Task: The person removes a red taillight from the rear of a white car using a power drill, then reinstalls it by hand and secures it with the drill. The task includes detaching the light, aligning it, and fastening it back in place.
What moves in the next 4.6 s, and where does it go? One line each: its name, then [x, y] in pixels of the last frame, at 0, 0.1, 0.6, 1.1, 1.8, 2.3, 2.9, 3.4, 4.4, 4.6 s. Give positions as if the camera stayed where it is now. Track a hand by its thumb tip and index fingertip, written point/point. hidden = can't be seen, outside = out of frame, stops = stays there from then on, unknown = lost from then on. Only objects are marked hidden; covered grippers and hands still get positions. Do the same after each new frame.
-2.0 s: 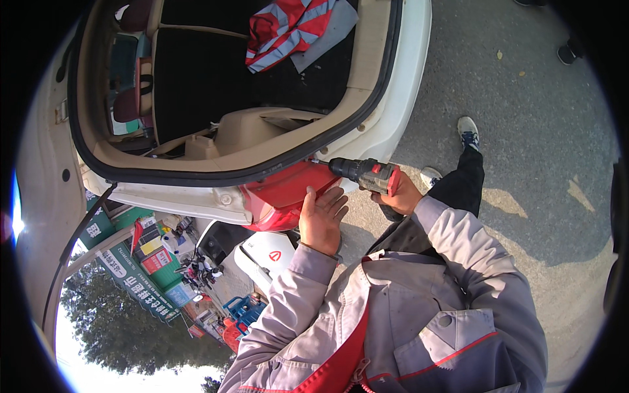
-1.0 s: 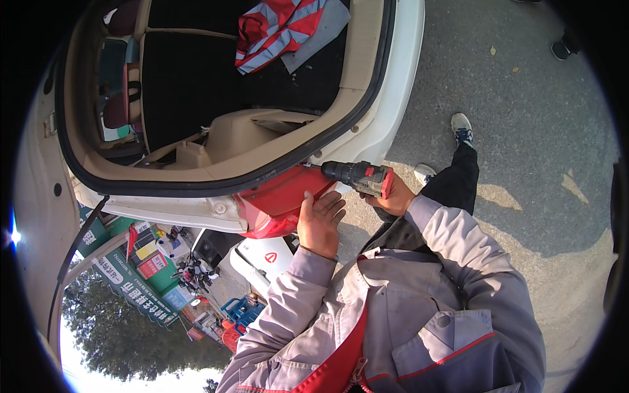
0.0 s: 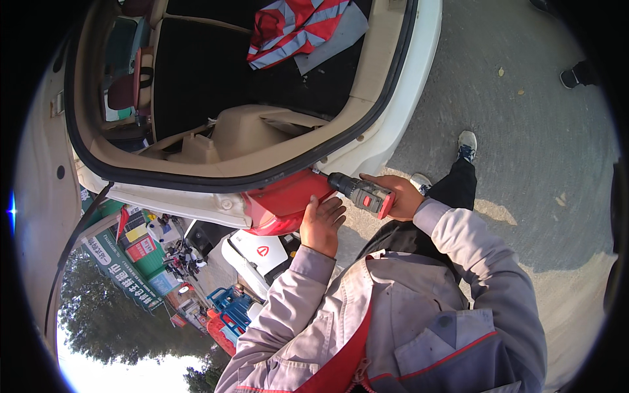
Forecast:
black and red cordless drill: [365, 195] [377, 197] [502, 129] [496, 39] outside outside outside stops
left hand: [310, 198]/[335, 197] [312, 200]/[337, 199] [376, 135]/[384, 139] [350, 86]/[354, 89] outside outside outside unknown
right hand: [372, 206]/[362, 178] [383, 214]/[373, 181] [503, 167]/[500, 147] [517, 85]/[513, 74] outside unknown

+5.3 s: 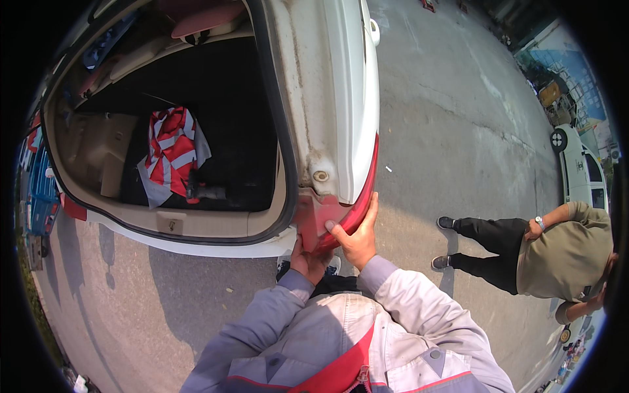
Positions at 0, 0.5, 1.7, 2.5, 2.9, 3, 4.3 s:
left hand: [297, 235]/[319, 228] [296, 237]/[321, 233] [293, 254]/[294, 252] [321, 253]/[311, 235] [318, 253]/[311, 238] [316, 254]/[309, 239] [316, 257]/[304, 234]
right hand: [329, 225]/[376, 195] [328, 225]/[374, 201] [370, 213]/[362, 211] [360, 196]/[345, 212] [363, 199]/[349, 211] [362, 199]/[348, 212] [362, 202]/[351, 203]

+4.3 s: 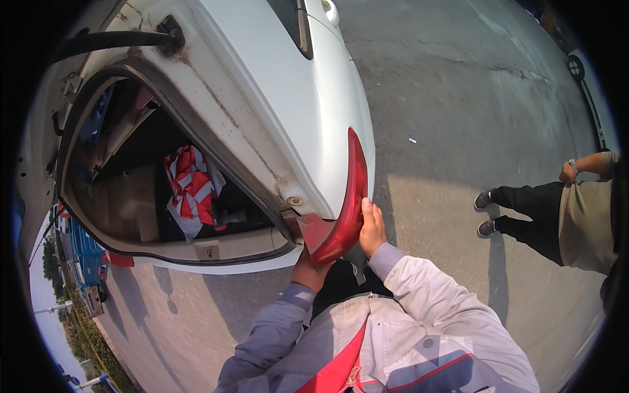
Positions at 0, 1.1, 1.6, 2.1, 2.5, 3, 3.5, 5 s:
red taillight housing: [340, 226] [346, 231] [344, 234] [345, 238] [349, 235] [360, 244] [368, 246] [361, 250]
left hand: [334, 262]/[320, 241] [334, 264]/[317, 247] [332, 266]/[317, 250] [336, 279]/[312, 250] [326, 271]/[310, 242] [328, 282]/[315, 256] [343, 248]/[349, 231] [330, 234]/[335, 225]
right hand: [366, 201]/[360, 201] [376, 201]/[367, 205] [371, 212]/[366, 207] [364, 221]/[365, 203] [367, 220]/[372, 195] [380, 242]/[380, 209] [382, 249]/[382, 212] [376, 252]/[379, 209]

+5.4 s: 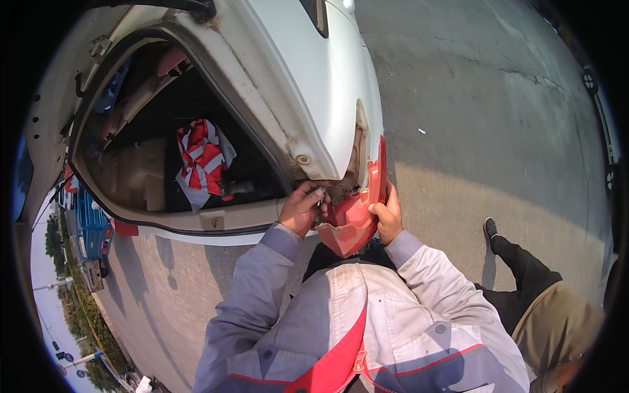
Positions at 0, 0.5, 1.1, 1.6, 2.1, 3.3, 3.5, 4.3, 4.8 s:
red taillight housing: [358, 216] [362, 212] [366, 194] [370, 191] [370, 191] [367, 179] [370, 180] [366, 184] [365, 191]
grey wired bulb socket: [321, 196] [328, 195] [351, 199] [357, 204] [351, 201] [347, 202] [349, 202] [335, 204] [338, 200]
left hand: [320, 190]/[327, 186] [321, 185]/[332, 184] [345, 194]/[354, 190] [350, 199]/[357, 193] [348, 201]/[357, 196] [346, 195]/[355, 202] [347, 195]/[356, 201] [336, 187]/[344, 190] [334, 189]/[346, 191]
right hand: [374, 206]/[380, 176] [377, 196]/[385, 179] [345, 214]/[361, 211] [355, 205]/[359, 212] [355, 203]/[359, 208] [343, 204]/[352, 213] [345, 204]/[353, 215] [332, 202]/[340, 210] [348, 199]/[351, 198]

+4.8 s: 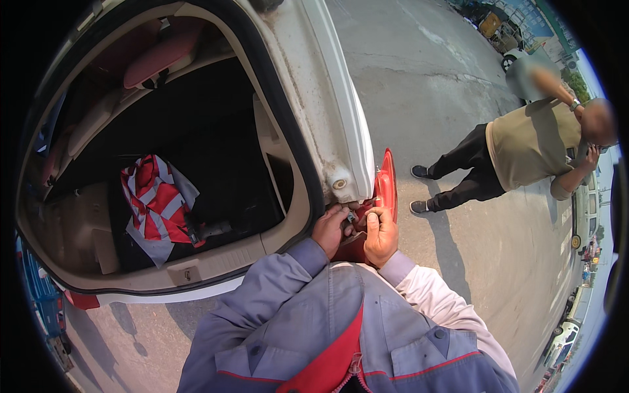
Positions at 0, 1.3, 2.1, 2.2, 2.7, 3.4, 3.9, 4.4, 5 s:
red taillight housing: [381, 204] [378, 219] [359, 232] [355, 235] [362, 236] [399, 246] [370, 245] [356, 232] [364, 232]
grey wired bulb socket: [351, 218] [362, 206] [364, 203] hidden hidden hidden hidden [348, 212] [343, 212]
small clear light bulb: hidden hidden hidden hidden hidden hidden [184, 251] [315, 247] [338, 221]
left hand: [345, 209]/[356, 208] [366, 212]/[365, 192] [326, 244]/[331, 232] [290, 247]/[296, 238] [183, 273]/[184, 272] [138, 243]/[136, 245] [183, 253]/[184, 250] [302, 242]/[301, 237] [333, 222]/[330, 223]
right hand: [368, 214]/[367, 214] [367, 208]/[364, 206] [366, 196]/[365, 194] [363, 196]/[364, 194] [380, 191]/[381, 189] [428, 188]/[435, 180] [397, 198]/[398, 194] [359, 204]/[361, 210] [361, 204]/[358, 210]

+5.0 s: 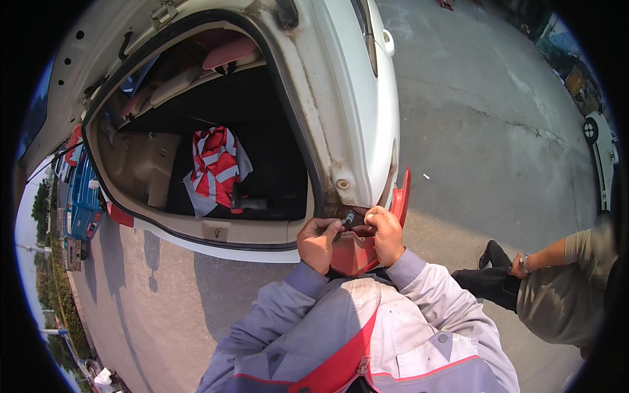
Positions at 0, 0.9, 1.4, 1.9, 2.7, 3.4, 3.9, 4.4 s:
red taillight housing: [364, 243] [361, 248] [361, 251] [362, 251] [363, 251] [369, 252] [377, 244] [376, 243]
grey wired bulb socket: [350, 217] [346, 217] [345, 217] [344, 219] [346, 221] [355, 226] [359, 224] [362, 223]
left hand: [337, 223]/[336, 223] [337, 226]/[335, 228] [337, 225]/[334, 227] [336, 229]/[336, 218] [340, 229]/[344, 213] [353, 222]/[354, 222] [352, 221]/[355, 225] [361, 213]/[364, 219]
right hand: [370, 215]/[365, 220] [359, 221]/[354, 224] [357, 223]/[353, 228] [360, 221]/[357, 226] [364, 217]/[357, 224] [363, 224]/[360, 231] [427, 208]/[419, 206] [412, 207]/[404, 204]

